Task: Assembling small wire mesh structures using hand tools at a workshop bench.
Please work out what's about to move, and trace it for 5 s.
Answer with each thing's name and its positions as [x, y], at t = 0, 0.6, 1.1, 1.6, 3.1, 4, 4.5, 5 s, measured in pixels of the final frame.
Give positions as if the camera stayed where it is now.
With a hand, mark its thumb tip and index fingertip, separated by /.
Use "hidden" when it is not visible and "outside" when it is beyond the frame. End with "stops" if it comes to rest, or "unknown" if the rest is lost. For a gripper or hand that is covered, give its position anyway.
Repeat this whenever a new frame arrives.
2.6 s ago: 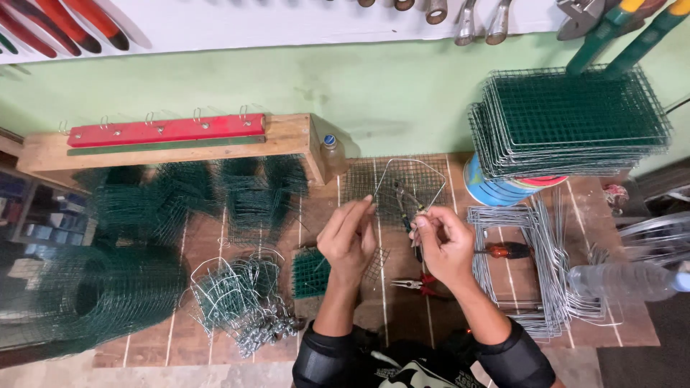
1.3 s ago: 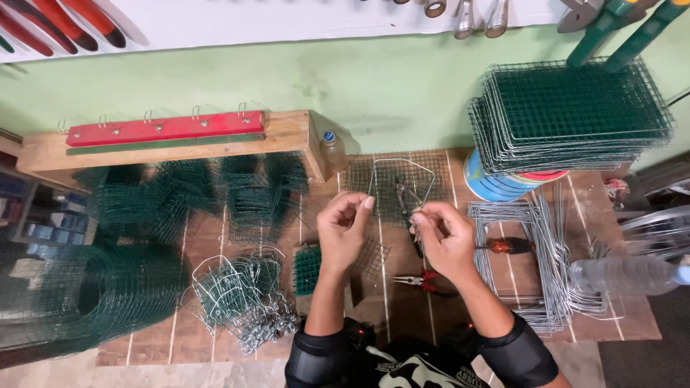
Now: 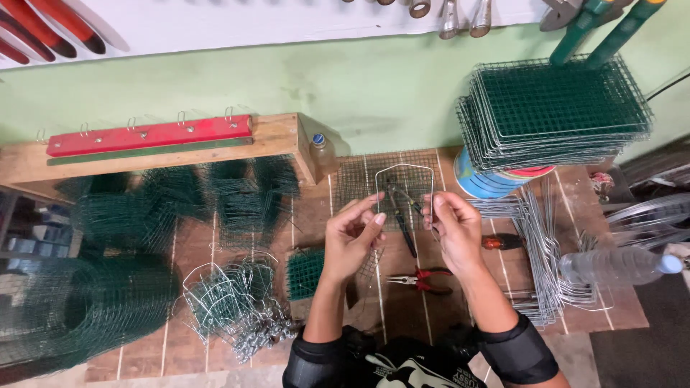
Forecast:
bent silver wire frame: [404, 188] [409, 188] [413, 191] [411, 192] [405, 212] [409, 211] [405, 205] [406, 205]
left hand: [382, 218]/[382, 195] [385, 220]/[386, 199] [388, 222]/[390, 201] [381, 211]/[375, 192] [378, 212]/[375, 213] [377, 213]/[377, 208] [375, 214]/[372, 205] [377, 216]/[360, 195]
right hand: [440, 200]/[430, 198] [440, 200]/[433, 201] [437, 203]/[435, 206] [433, 208]/[434, 208] [428, 239]/[422, 239] [436, 230]/[425, 233] [481, 226]/[436, 219] [430, 233]/[427, 226]

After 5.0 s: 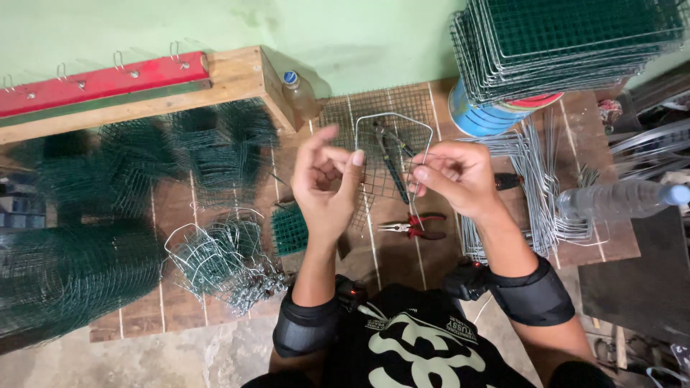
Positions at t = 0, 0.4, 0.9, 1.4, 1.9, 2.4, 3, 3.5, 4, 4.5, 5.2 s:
bent silver wire frame: [392, 140] [393, 131] [391, 141] [384, 136] [382, 132] [386, 130] [393, 133] [394, 137] [399, 136] [405, 136] [382, 184]
left hand: [359, 155]/[338, 131] [357, 145]/[354, 145] [356, 158]/[361, 147] [353, 147]/[358, 142] [351, 142]/[349, 145] [359, 146]/[356, 148] [362, 147]/[360, 146] [365, 151]/[364, 149] [368, 152]/[373, 149] [376, 155]/[387, 167] [389, 202]/[387, 169]
right hand: [421, 172]/[417, 164] [420, 166]/[415, 155] [417, 166]/[414, 157] [412, 164]/[410, 154] [408, 157]/[407, 145] [417, 145]/[422, 127] [429, 144]/[423, 142] [430, 145]/[427, 137] [430, 140]/[425, 143] [433, 142]/[430, 143] [409, 180]/[411, 175]

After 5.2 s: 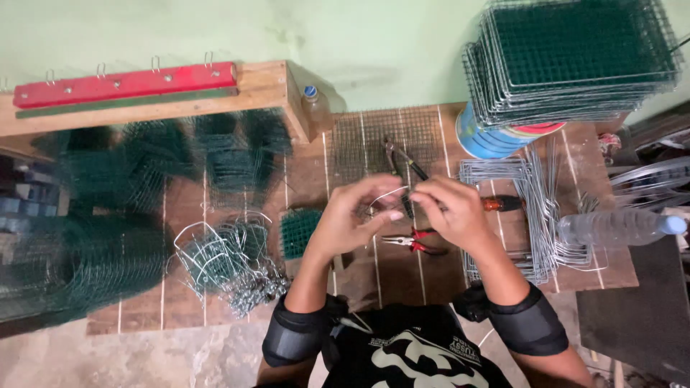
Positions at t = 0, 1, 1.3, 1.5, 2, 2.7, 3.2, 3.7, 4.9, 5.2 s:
bent silver wire frame: [390, 197] [390, 235] [386, 228] [386, 232] [394, 213] [376, 192] [342, 190] [347, 196] [358, 204] [364, 207]
screwdriver with orange and black handle: [489, 204] [489, 204] [489, 204] [489, 204] [490, 211] [551, 186] [470, 227] [466, 236] [492, 257] [496, 256]
left hand: [397, 214]/[397, 183] [394, 233]/[400, 211] [405, 231]/[410, 223] [403, 220]/[408, 220] [415, 201]/[420, 195] [410, 195]/[414, 188] [384, 197]/[382, 202] [387, 219]/[386, 220] [399, 234]/[393, 235] [406, 240]/[403, 241]
right hand: [416, 195]/[418, 191] [404, 230]/[400, 226] [422, 223]/[418, 218] [482, 196]/[482, 192] [485, 222]/[478, 214] [475, 229]/[469, 201] [463, 224]/[455, 199] [470, 244]/[454, 221] [480, 274]/[450, 252] [489, 275]/[463, 255]

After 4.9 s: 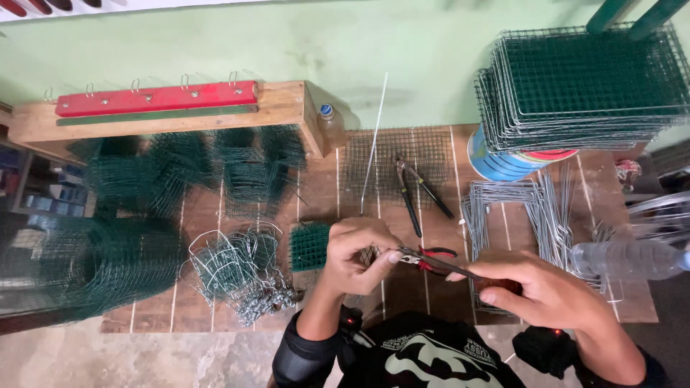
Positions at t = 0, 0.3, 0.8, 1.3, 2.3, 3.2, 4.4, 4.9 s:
bent silver wire frame: [362, 218] [368, 221] [378, 220] [371, 214] [362, 207] [364, 207] [387, 216] [381, 218]
screwdriver with orange and black handle: [466, 273] [471, 274] [476, 280] [482, 254] [453, 212] [456, 213] [476, 263] [480, 260]
left hand: [400, 249]/[394, 250] [406, 256]/[403, 256] [409, 264]/[411, 260] [403, 249]/[403, 247] [394, 240]/[394, 238] [403, 247]/[399, 242] [421, 253]/[426, 255] [423, 260]/[425, 256]
right hand: [481, 295]/[453, 270] [490, 297]/[465, 274] [496, 321]/[479, 299] [486, 299]/[483, 259] [488, 258]/[496, 242] [492, 268]/[488, 247] [496, 313]/[480, 305] [502, 310]/[480, 299]

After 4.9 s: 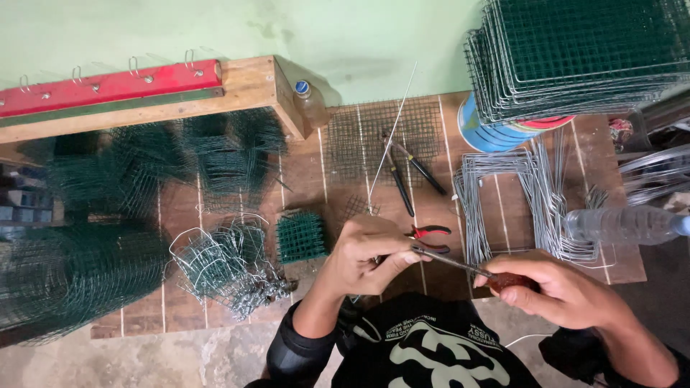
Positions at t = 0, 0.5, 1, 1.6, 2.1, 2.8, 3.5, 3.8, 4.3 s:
bent silver wire frame: [370, 214] [354, 219] [344, 220] [362, 212] [371, 214] [375, 213] [378, 208] [383, 209] [400, 207]
screwdriver with orange and black handle: [481, 272] [477, 250] [476, 240] [489, 246] [495, 274] [500, 259] [495, 262] [500, 255] [498, 272]
left hand: [417, 259]/[419, 254] [419, 248]/[423, 240] [421, 243]/[419, 237] [418, 223]/[418, 223] [428, 251]/[430, 248] [432, 250]/[434, 243] [428, 241]/[429, 236] [437, 252]/[442, 251] [437, 248]/[447, 240]
right hand: [501, 295]/[478, 283] [486, 272]/[480, 245] [477, 252]/[481, 229] [508, 264]/[512, 217] [515, 304]/[490, 270] [503, 258]/[534, 237] [505, 292]/[509, 251] [516, 258]/[537, 235] [521, 300]/[511, 264]

